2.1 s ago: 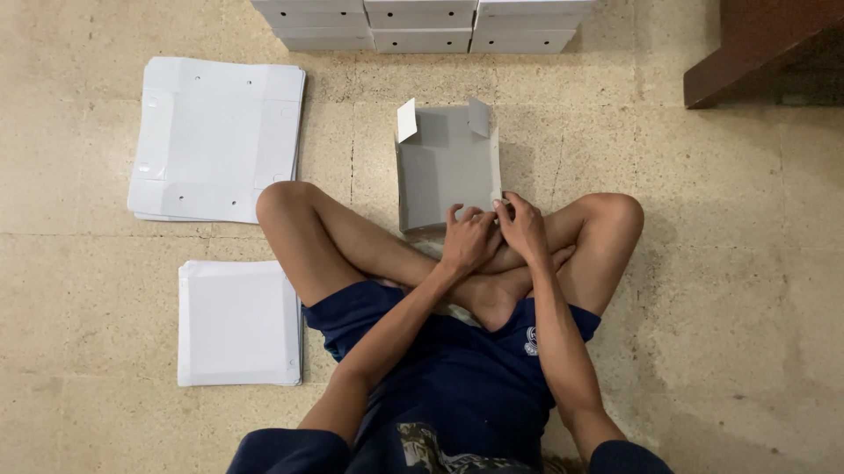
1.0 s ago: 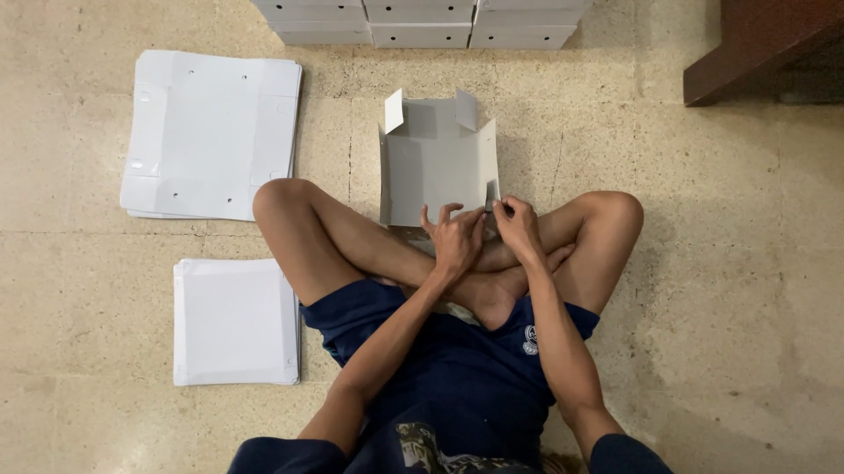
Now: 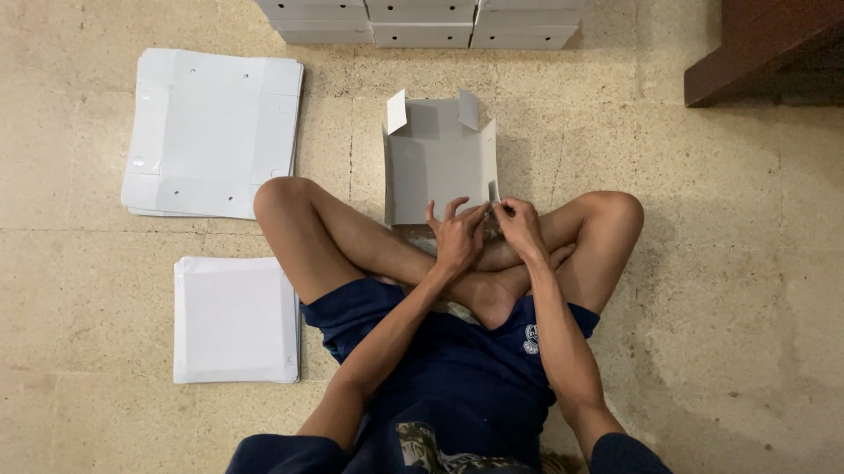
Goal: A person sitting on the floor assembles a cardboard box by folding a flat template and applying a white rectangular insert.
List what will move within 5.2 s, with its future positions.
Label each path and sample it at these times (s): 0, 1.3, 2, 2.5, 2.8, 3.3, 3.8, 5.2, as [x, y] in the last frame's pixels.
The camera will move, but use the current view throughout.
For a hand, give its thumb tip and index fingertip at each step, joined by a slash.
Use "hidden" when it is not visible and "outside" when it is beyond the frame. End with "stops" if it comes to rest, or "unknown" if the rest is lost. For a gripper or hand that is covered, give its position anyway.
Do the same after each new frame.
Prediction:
left hand: [485, 215]/[488, 205] [398, 216]/[386, 220] [394, 205]/[392, 211] [395, 201]/[394, 206] [397, 202]/[393, 211] [398, 205]/[391, 210] [399, 203]/[395, 213] [425, 76]/[422, 74]
right hand: [496, 203]/[494, 214] [494, 214]/[511, 225] [489, 202]/[506, 208] [488, 206]/[509, 206] [490, 205]/[508, 209] [489, 203]/[508, 209] [487, 199]/[507, 206] [498, 163]/[504, 153]

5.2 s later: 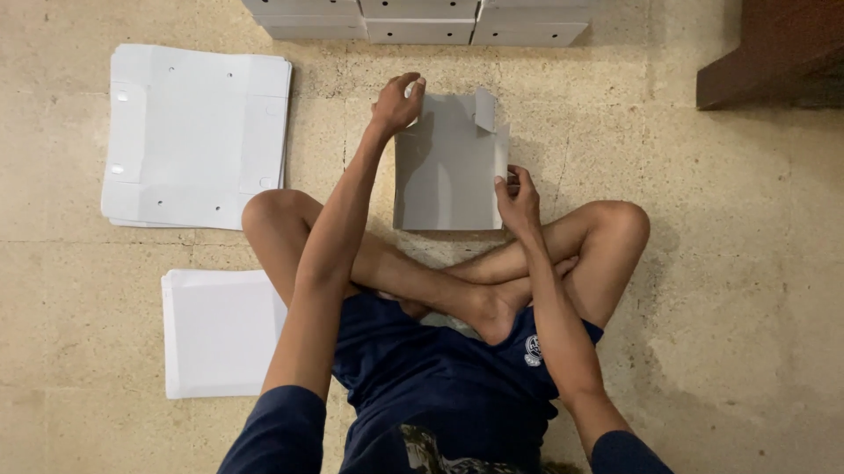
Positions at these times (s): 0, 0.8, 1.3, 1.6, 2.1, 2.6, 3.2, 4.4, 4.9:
white cardboard box with gray interior: [450, 166] [449, 184] [456, 197] [457, 200] [457, 197] [457, 199] [446, 198] [443, 203] [445, 194]
left hand: [421, 82]/[417, 77] [397, 162]/[397, 133] [409, 163]/[413, 146] [407, 163]/[413, 148] [408, 161]/[414, 143] [408, 158]/[412, 147] [396, 146]/[399, 140] [389, 159]/[395, 140] [394, 150]/[394, 131]
right hand: [499, 180]/[505, 168] [502, 177]/[505, 173] [494, 159]/[510, 144] [490, 156]/[502, 135] [504, 168]/[496, 145] [503, 170]/[491, 148] [493, 172]/[493, 135] [495, 170]/[492, 142] [498, 168]/[502, 142]

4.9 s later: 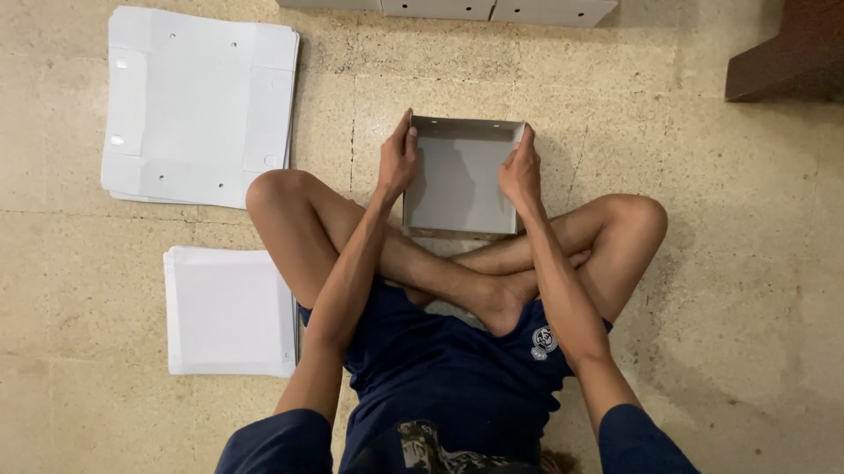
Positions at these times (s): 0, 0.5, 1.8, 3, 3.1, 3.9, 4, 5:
left hand: [411, 128]/[411, 108] [413, 142]/[405, 104] [521, 140]/[507, 144] [513, 149]/[511, 145] [512, 149]/[510, 144] [507, 144]/[509, 141] [507, 143]/[509, 140] [509, 139]/[512, 130]
right hand: [518, 151]/[524, 124] [512, 152]/[518, 107] [515, 161]/[523, 130] [531, 144]/[523, 158] [533, 142]/[525, 159] [525, 138]/[518, 155] [527, 135]/[518, 154] [522, 130]/[515, 148]

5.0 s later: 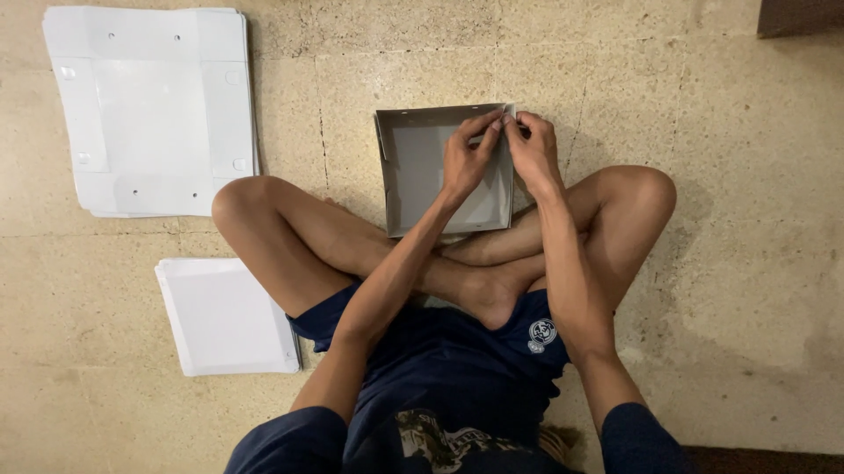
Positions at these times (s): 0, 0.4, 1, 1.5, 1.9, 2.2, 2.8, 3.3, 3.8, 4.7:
white cardboard box with gray interior: [446, 170] [430, 154] [436, 152] [440, 150] [446, 153] [446, 154] [443, 156] [440, 160] [436, 159] [465, 137]
left hand: [497, 124]/[501, 110] [491, 119]/[493, 106] [497, 115]/[504, 115] [498, 123]/[490, 111] [484, 149]/[486, 133] [483, 146]/[486, 133] [484, 145]/[487, 132] [480, 148]/[485, 136] [479, 145]/[485, 139] [479, 170]/[462, 173]
right hand: [511, 113]/[504, 135] [508, 117]/[507, 124] [493, 116]/[499, 112] [500, 113]/[502, 107] [503, 118]/[500, 128] [496, 121]/[498, 119] [485, 128]/[488, 130] [494, 129]/[501, 128] [486, 121]/[485, 109] [432, 248]/[441, 260]

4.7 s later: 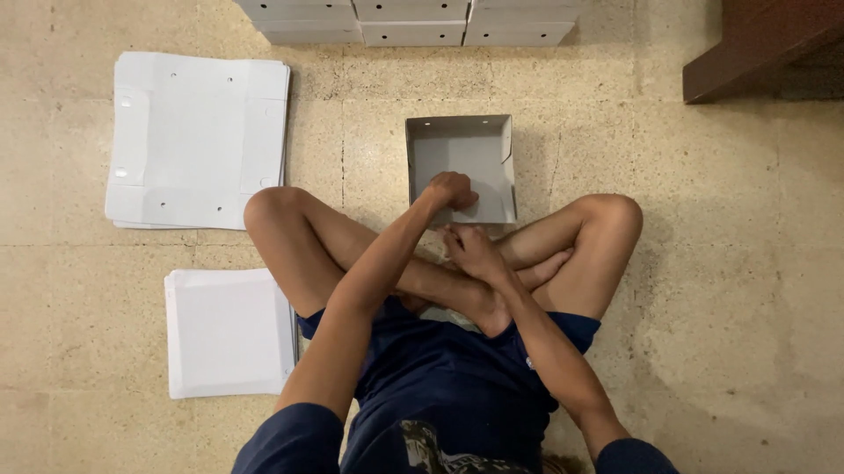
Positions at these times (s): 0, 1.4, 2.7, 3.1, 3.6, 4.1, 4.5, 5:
white cardboard box with gray interior: [460, 170] [437, 163] [439, 163] [431, 166] [435, 165] stops
left hand: [473, 196]/[458, 201] [392, 206]/[380, 211] [386, 200]/[379, 207] [378, 213]/[370, 218] [386, 206]/[382, 210] [384, 192]/[380, 200] [430, 202]/[433, 196] [484, 209]/[486, 209]
right hand: [443, 229]/[449, 246] [487, 194]/[491, 202] [485, 191]/[492, 208] [484, 190]/[489, 207] [484, 188]/[491, 206] [486, 187]/[490, 203] [485, 187]/[491, 200] [492, 182]/[492, 197]

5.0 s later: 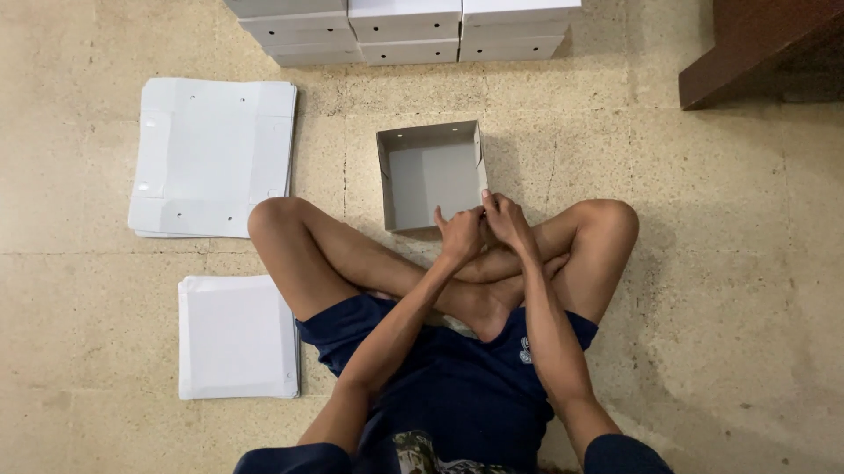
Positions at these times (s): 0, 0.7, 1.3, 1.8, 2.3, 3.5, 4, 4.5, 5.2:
left hand: [480, 221]/[482, 221] [477, 214]/[480, 209] [471, 211]/[473, 205] [470, 214]/[472, 206] [469, 207]/[475, 198] [474, 210]/[475, 202] [469, 206]/[469, 199] [385, 218]/[375, 218] [384, 221]/[381, 226]
right hand: [483, 191]/[486, 208] [480, 191]/[481, 199] [479, 199]/[484, 208] [482, 194]/[484, 211] [481, 194]/[481, 210] [478, 207]/[483, 210] [478, 204]/[482, 210] [484, 215]/[497, 228] [481, 222]/[498, 225]

